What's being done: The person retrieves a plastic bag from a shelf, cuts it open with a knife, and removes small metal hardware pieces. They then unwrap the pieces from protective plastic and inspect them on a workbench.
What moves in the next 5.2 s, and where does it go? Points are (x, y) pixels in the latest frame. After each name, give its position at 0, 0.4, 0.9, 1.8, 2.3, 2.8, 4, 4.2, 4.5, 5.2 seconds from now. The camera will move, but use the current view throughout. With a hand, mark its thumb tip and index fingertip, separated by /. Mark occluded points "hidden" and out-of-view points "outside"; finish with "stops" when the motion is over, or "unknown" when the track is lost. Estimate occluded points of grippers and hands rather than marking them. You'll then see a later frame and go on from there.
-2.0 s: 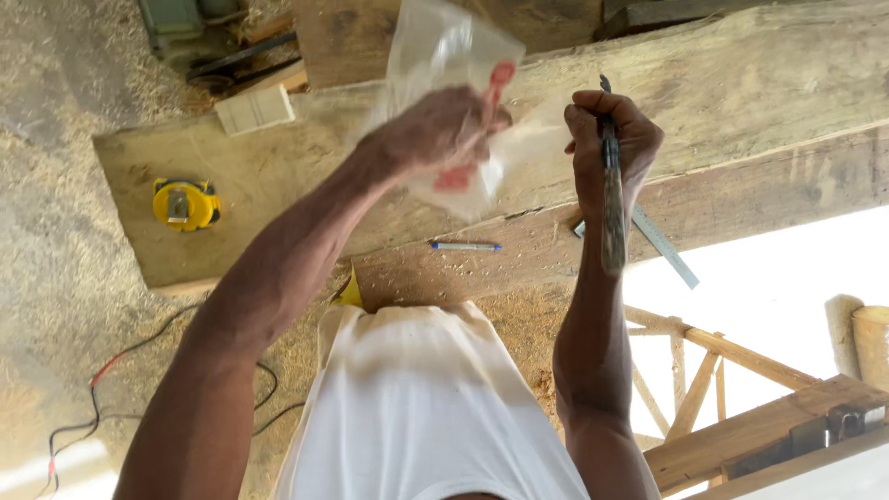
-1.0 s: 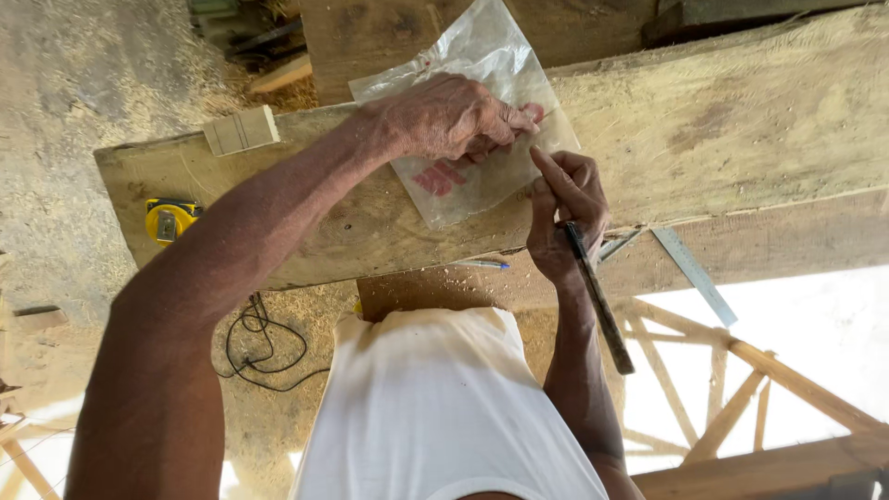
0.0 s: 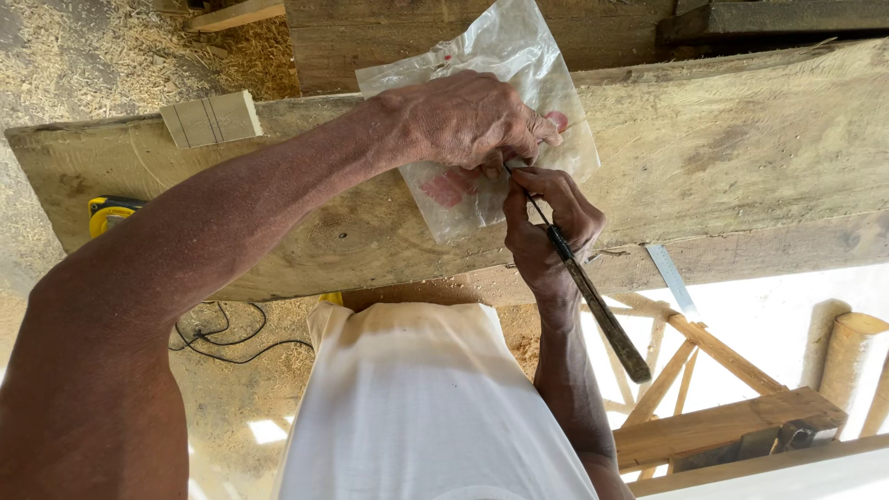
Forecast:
clear plastic bag with red lettering: (483, 118) (483, 117) (484, 118) (485, 112) (481, 109) (521, 122) stops
black serrated knife: (569, 261) (558, 273) (555, 279) (589, 253) (555, 279) (644, 292) (643, 178) (642, 189) stops
small metal router bit: hidden hidden hidden hidden hidden hidden (396, 233) (390, 234) (420, 249) (448, 279)
left hand: (502, 148)/(534, 165) (511, 142)/(520, 157) (510, 154)/(516, 167) (503, 157)/(529, 162) (505, 161)/(522, 165) (483, 95)/(499, 83) (404, 242)/(392, 185) (396, 246)/(393, 196) (420, 266)/(434, 230) (440, 289)/(463, 269)
right hand: (518, 184)/(517, 175) (512, 184)/(516, 175) (519, 200)/(523, 193) (522, 179)/(525, 175) (518, 194)/(522, 195) (613, 195)/(607, 183) (695, 89)/(667, 75) (721, 84)/(694, 68) (498, 227)/(493, 224) (472, 272)/(475, 273)

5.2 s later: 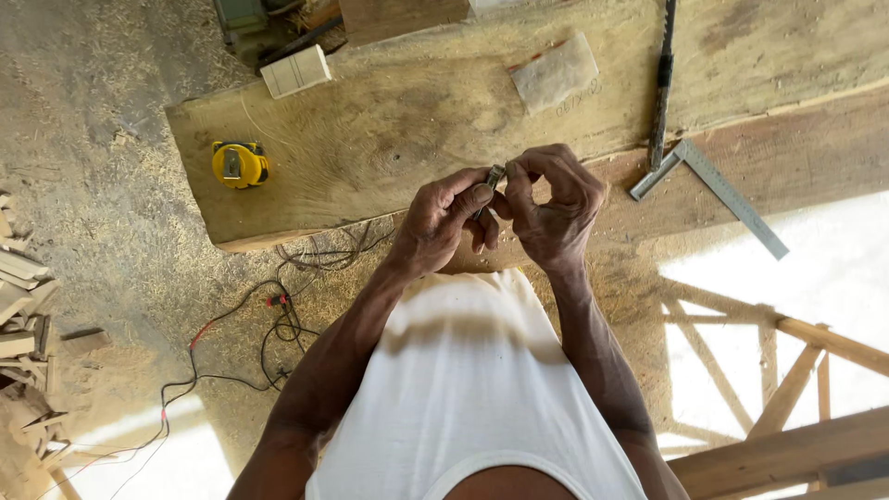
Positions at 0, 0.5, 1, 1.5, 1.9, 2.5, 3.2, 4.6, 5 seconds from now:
small metal router bit: (492, 181) (508, 180) (504, 175) (510, 192) (503, 194) (494, 167) (514, 176) (498, 158) (491, 161)
left hand: (485, 189)/(506, 179) (493, 187)/(511, 191) (492, 185)/(504, 176) (493, 198)/(506, 182) (488, 201)/(496, 185) (486, 181)/(486, 166) (493, 185)/(510, 167) (482, 172)/(483, 160) (474, 171)/(477, 162)
right hand: (512, 166)/(515, 166) (565, 160)/(560, 170) (670, 156)/(661, 164) (528, 191)/(519, 188) (526, 185)/(526, 191) (528, 157)/(521, 157) (536, 170)/(534, 167) (524, 158)/(514, 165) (536, 142)/(526, 154)

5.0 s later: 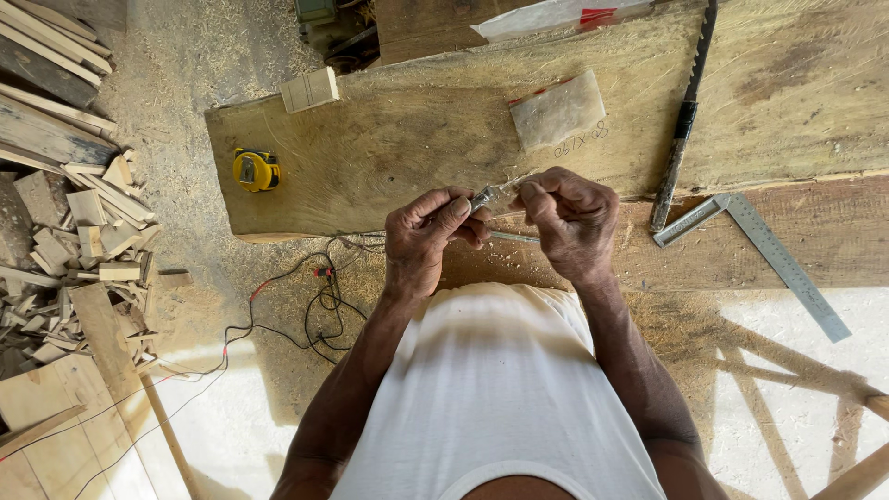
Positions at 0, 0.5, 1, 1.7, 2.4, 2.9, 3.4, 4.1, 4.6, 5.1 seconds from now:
small metal router bit: (483, 197) (487, 206) (487, 199) (480, 193) (485, 199) (459, 196) (444, 179) (458, 141) (454, 161) hidden
small clear plastic piece: (557, 111) (557, 111) (557, 111) (557, 111) (557, 111) (557, 111) (537, 115) (499, 162) (505, 158) (499, 166)
left hand: (463, 206)/(471, 196) (468, 212)/(476, 201) (472, 207)/(477, 195) (463, 200)/(468, 187) (468, 206)/(481, 194) (446, 202)/(459, 173) (440, 190)/(453, 175) (461, 155)/(468, 129) (456, 171)/(454, 160) (460, 171)/(479, 145)
right hand: (530, 185)/(520, 195) (509, 197)/(494, 197) (515, 192)/(509, 194) (500, 198)/(496, 196) (512, 194)/(509, 205) (543, 204)/(538, 206) (571, 105)/(578, 98) (533, 163)/(544, 138) (541, 162)/(562, 131) (540, 160)/(548, 139)

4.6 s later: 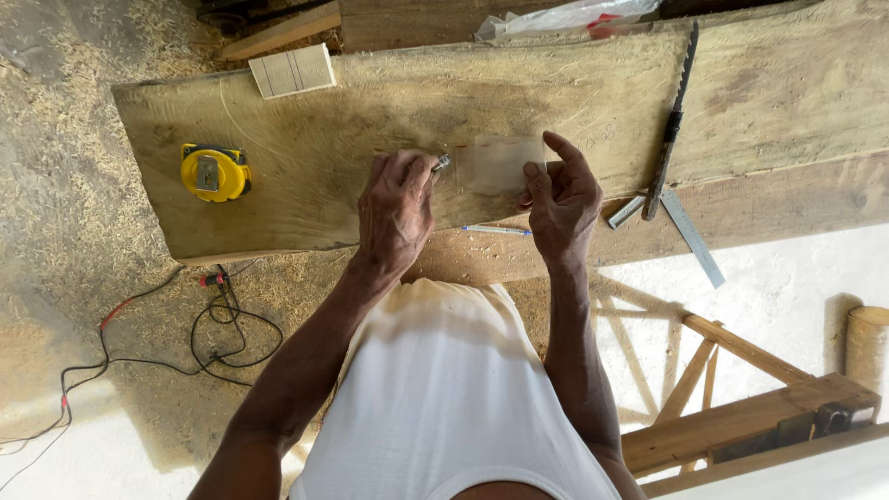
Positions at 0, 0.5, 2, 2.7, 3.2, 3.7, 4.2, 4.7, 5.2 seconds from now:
black serrated knife: (672, 125) (672, 125) (672, 125) (674, 121) (642, 157) (675, 28) (654, 119) (656, 114) (598, 111)
small clear plastic piece: (503, 164) (500, 172) (477, 127) (500, 133) (506, 126) (496, 125) (496, 129) (505, 124) (467, 124)
left hand: (432, 173)/(433, 161) (439, 173)/(469, 149) (412, 116)/(405, 100) (421, 139)/(425, 124) (430, 144)/(438, 114) (435, 144)/(432, 111) (432, 151)/(436, 121) (436, 147)/(434, 117) (437, 141)/(438, 112)
right hand: (529, 166)/(546, 136) (532, 165)/(535, 144) (527, 136)/(530, 146) (654, 128)/(672, 124) (631, 151)/(631, 118) (615, 50)/(599, 52) (562, 93)/(564, 89) (560, 98)/(566, 83) (497, 106)/(497, 97)

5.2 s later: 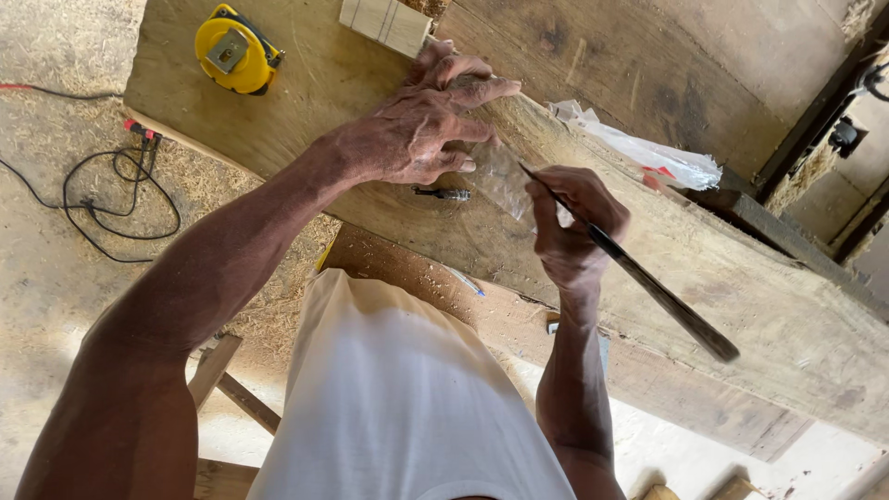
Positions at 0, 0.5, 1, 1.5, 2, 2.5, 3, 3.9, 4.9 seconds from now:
black serrated knife: (618, 254) (582, 211) (564, 221) (567, 229) (572, 238) (591, 260) (613, 284) (654, 322) (670, 261)
small clear plastic piece: (503, 181) (486, 168) (482, 167) (483, 169) (486, 169) (496, 178) (506, 188) (529, 201) (548, 220)
left hand: (465, 173)/(483, 150) (464, 170)/(501, 146) (479, 182)/(498, 148) (468, 171)/(490, 155) (472, 177)/(489, 156) (469, 177)/(486, 151) (463, 178)/(484, 154) (465, 180)/(490, 150) (525, 227)/(540, 210)
right hand: (537, 185)/(543, 179) (501, 157)/(500, 153) (493, 159)/(496, 155) (501, 170)/(499, 160) (511, 180)/(509, 171) (525, 194)/(526, 187) (544, 213)/(549, 209) (589, 248)/(593, 249) (631, 278)/(634, 285)

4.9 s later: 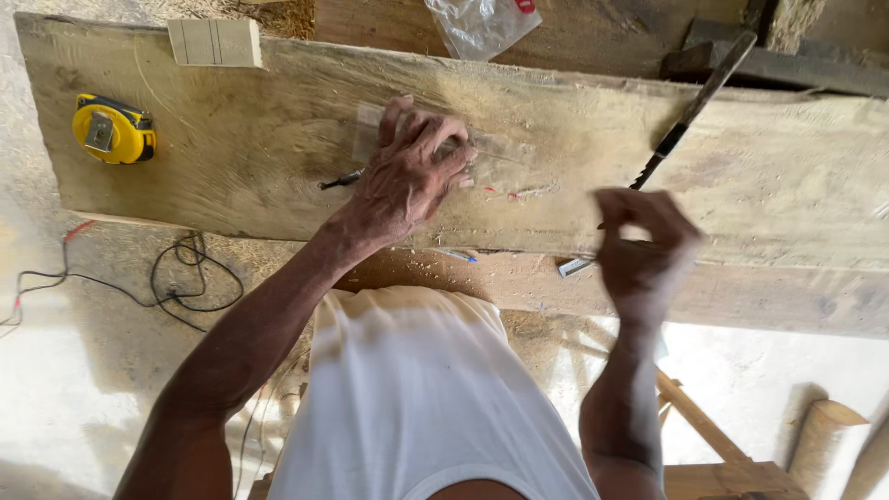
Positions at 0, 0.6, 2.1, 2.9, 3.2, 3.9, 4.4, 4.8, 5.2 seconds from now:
small metal router bit: (342, 181) (342, 181) (460, 309) (468, 318) (465, 336) (475, 326) (469, 325) (466, 328) (467, 336)
small clear plastic piece: (486, 167) (522, 184) (449, 311) (460, 323) (465, 339) (463, 322) (456, 322) (461, 327) (463, 336)
left hand: (467, 182)/(472, 159) (488, 193)/(492, 187) (447, 302)/(466, 283) (449, 307)/(475, 288) (455, 318)/(481, 302) (454, 315)/(467, 308) (450, 309)/(461, 302) (454, 316)/(473, 302) (458, 328)/(473, 308)
right hand: (593, 193)/(601, 199) (565, 186)/(561, 189) (490, 288)/(479, 282) (490, 318)/(484, 302) (489, 327)/(502, 305) (491, 326)/(494, 303) (483, 325)/(482, 304) (486, 326)/(485, 308) (488, 336)/(488, 317)

